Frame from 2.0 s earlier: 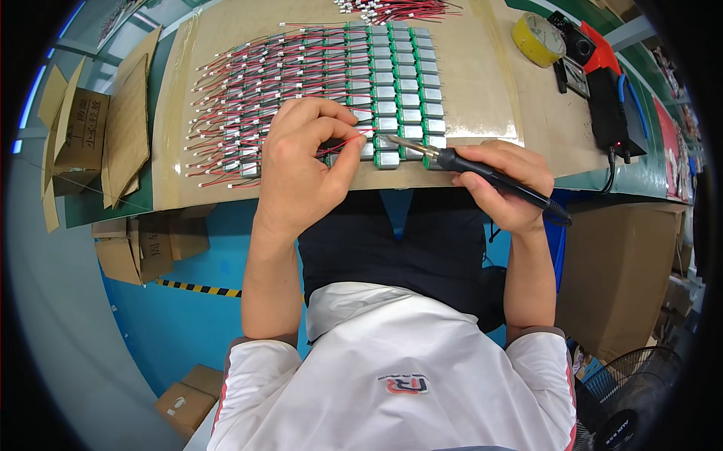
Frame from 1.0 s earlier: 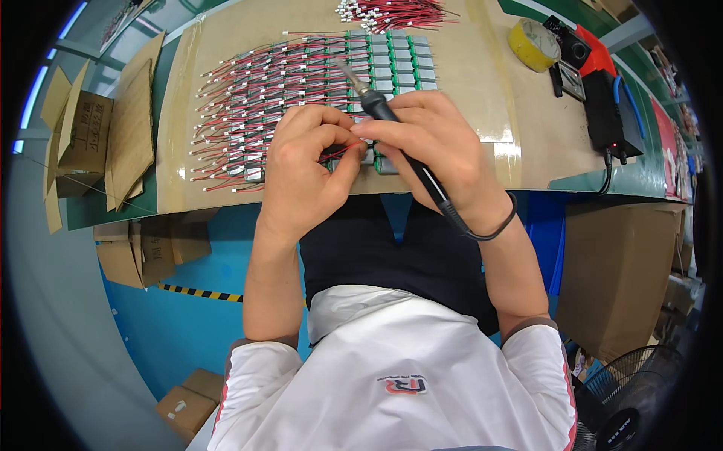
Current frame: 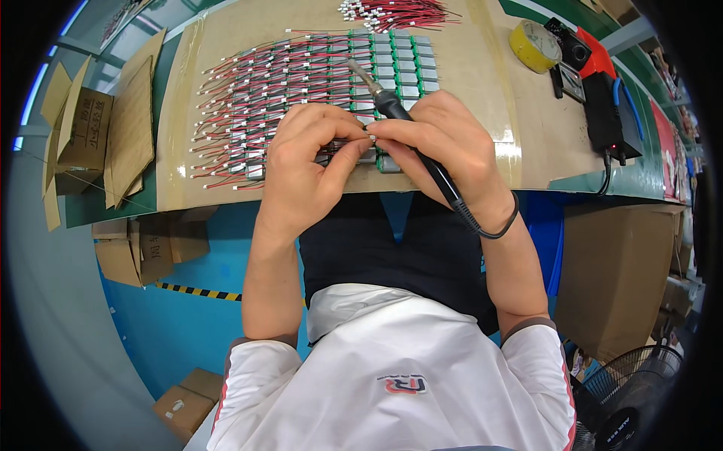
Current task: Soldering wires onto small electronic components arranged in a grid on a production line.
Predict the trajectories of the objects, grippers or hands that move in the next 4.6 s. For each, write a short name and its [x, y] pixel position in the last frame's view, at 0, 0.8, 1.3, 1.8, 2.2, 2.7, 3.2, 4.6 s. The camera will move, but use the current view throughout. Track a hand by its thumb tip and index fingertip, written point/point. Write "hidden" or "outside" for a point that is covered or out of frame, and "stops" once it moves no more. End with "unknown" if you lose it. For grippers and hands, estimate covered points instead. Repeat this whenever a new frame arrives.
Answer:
black soldering iron: [415, 141] [481, 175] [468, 199] [466, 200] [466, 200] [464, 202] [467, 200] [516, 131]
red and black wire with white connector: [341, 144] [338, 152] [337, 154] [337, 155] [338, 155] [339, 154] [339, 155] [336, 160]
left hand: [359, 144]/[358, 138] [357, 156]/[354, 150] stops
right hand: [393, 142]/[379, 125] [460, 196]/[469, 139] [451, 201]/[455, 178] [450, 201]/[454, 180] [450, 199]/[453, 180] [448, 201]/[451, 182] [451, 200]/[455, 179] [511, 127]/[503, 103]

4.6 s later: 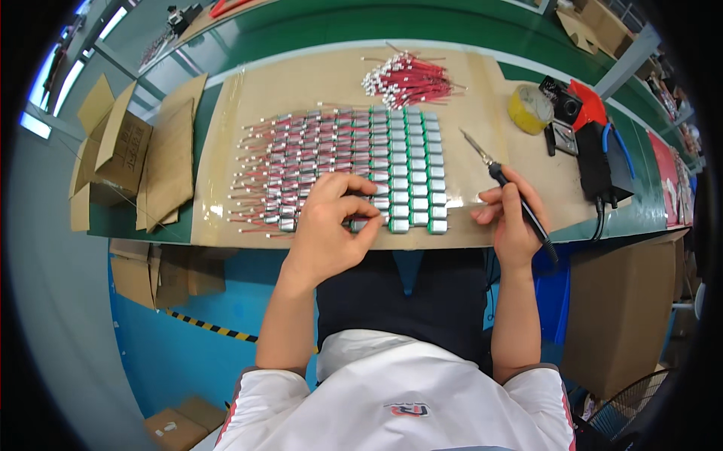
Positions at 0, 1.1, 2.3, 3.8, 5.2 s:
black soldering iron: [511, 191] [492, 206] [463, 224] [475, 242] [475, 243]
red and black wire with white connector: hidden [355, 94] [412, 235] [357, 226] [356, 227]
left hand: [376, 221]/[371, 216] [355, 93]/[346, 89] [407, 244]/[404, 234] [373, 222]/[369, 220] [374, 221]/[368, 219]
right hand: [506, 188]/[500, 167] [471, 190]/[473, 168] [428, 237]/[430, 207] [459, 246]/[459, 225] [457, 246]/[458, 225]

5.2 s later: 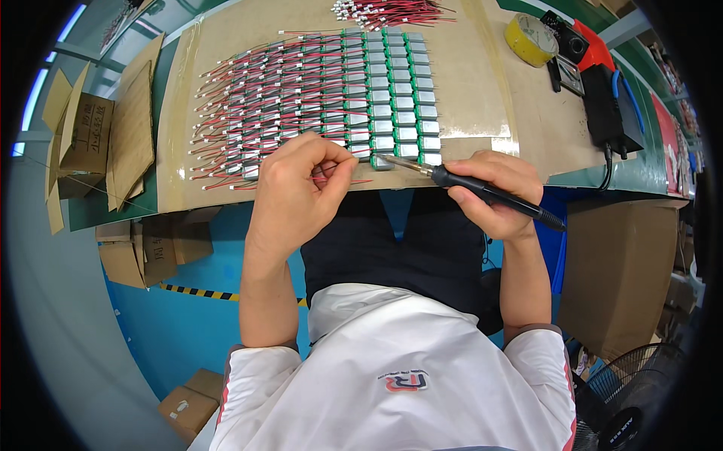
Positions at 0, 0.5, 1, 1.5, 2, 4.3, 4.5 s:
left hand: [350, 162]/[343, 161] [350, 163]/[343, 161] [350, 163]/[344, 162] [348, 163]/[343, 159] [354, 182]/[350, 167] [355, 174]/[348, 171] [353, 173]/[348, 171]

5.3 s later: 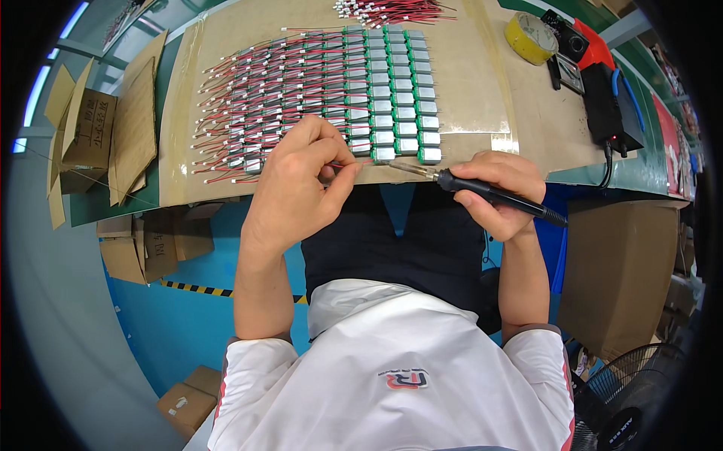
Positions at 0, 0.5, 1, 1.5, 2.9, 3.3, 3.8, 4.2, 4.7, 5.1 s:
black soldering iron: [477, 188] [477, 187] [487, 168] [474, 121] [467, 104] [436, 17] [441, 15] [431, 26] [429, 28] [459, 14]
left hand: [355, 167]/[348, 165] [355, 169]/[347, 166] [358, 169]/[350, 165] [307, 177]/[276, 123] [285, 172]/[253, 110] [345, 24]/[344, 10] [372, 25]/[373, 16] [380, 36]/[379, 30] [376, 24]/[375, 19] [351, 16]/[343, 13]
right hand: [459, 192]/[455, 170] [461, 193]/[458, 167] [474, 176]/[471, 143] [437, 167]/[443, 99] [437, 134]/[436, 87] [421, 26]/[417, 6] [428, 22]/[420, 2] [413, 41]/[407, 16] [418, 44]/[410, 20] [436, 19]/outside

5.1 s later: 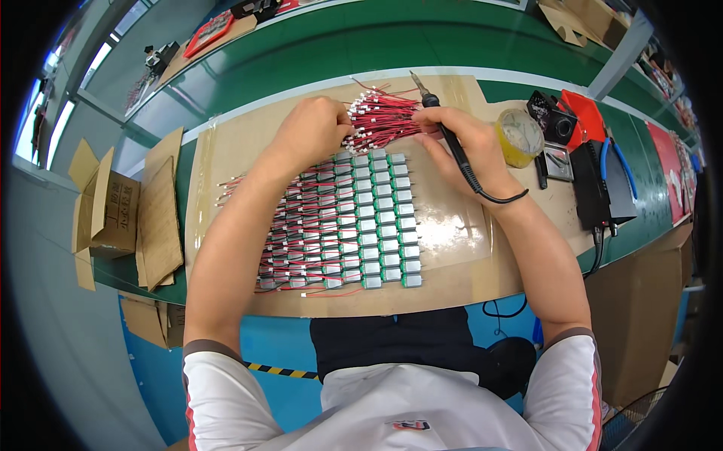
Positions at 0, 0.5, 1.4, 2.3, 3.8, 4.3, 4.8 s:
black soldering iron: [444, 130] [449, 128] [443, 137] [460, 163] hidden [454, 168] [455, 165]
red and black wire with white connector: hidden [345, 119] [393, 150] [358, 154] stops
left hand: [348, 132]/[341, 128] [340, 125]/[335, 122] [390, 152]/[391, 150] [361, 158]/[353, 158] stops
right hand: [422, 138]/[421, 116] [428, 132]/[427, 114] [409, 147]/[406, 128] [446, 165]/[431, 142] unknown

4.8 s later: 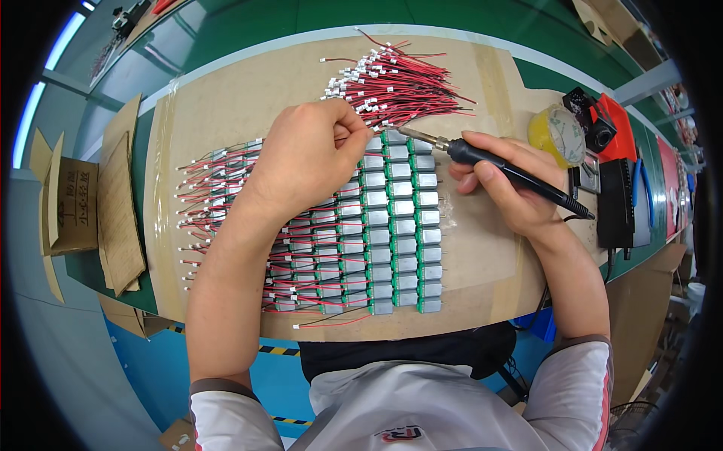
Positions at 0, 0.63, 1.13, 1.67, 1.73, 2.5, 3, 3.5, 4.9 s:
black soldering iron: [494, 165] [496, 165] [493, 171] [496, 171] [496, 171] [490, 174] [489, 174] [490, 175] [446, 81]
left hand: [361, 134]/[353, 135] [361, 135]/[353, 135] [361, 134]/[353, 135] [370, 150]/[360, 131] [371, 154]/[362, 136] [362, 142]/[352, 137] [362, 142]/[352, 138] [362, 141]/[351, 137] [368, 137]/[361, 137]
right hand: [481, 165]/[464, 132] [483, 165]/[464, 133] [482, 172]/[466, 142] [484, 172]/[468, 140] [483, 172]/[469, 141] [473, 177]/[463, 146] [470, 178]/[461, 147] [470, 179]/[462, 147] [428, 82]/[416, 63]

